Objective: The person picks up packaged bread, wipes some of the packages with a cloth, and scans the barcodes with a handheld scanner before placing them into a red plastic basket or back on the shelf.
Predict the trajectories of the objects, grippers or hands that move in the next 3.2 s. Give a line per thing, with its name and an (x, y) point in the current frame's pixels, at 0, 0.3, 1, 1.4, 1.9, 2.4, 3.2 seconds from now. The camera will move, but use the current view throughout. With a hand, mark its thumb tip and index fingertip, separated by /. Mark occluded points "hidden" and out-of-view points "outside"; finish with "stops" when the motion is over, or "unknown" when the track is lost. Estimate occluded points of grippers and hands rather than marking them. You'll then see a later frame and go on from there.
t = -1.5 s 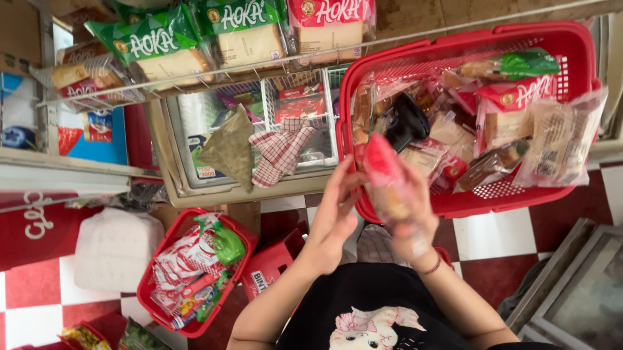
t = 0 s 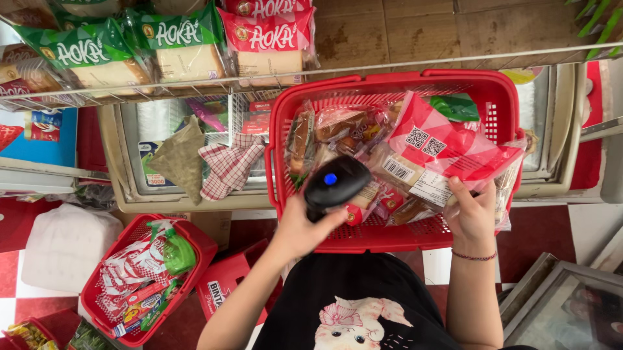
red Aoka bread package: (440, 156) (434, 157) (432, 153) (432, 154) (423, 159) (418, 158) (365, 159)
black handheld barcode scanner: (335, 186) (353, 206) (348, 203) (332, 166) (341, 158) (340, 160) (329, 167)
left hand: (344, 215)/(340, 206) (360, 235)/(356, 219) (356, 232)/(349, 215) (340, 196)/(331, 175) (344, 194)/(338, 149) (346, 197)/(335, 152) (390, 226)/(347, 159)
right hand: (453, 179)/(465, 156) (447, 178)/(457, 157) (445, 177)/(452, 161) (446, 174)/(450, 164) (440, 179)/(445, 163) (434, 177)/(438, 165) (396, 216)/(378, 168)

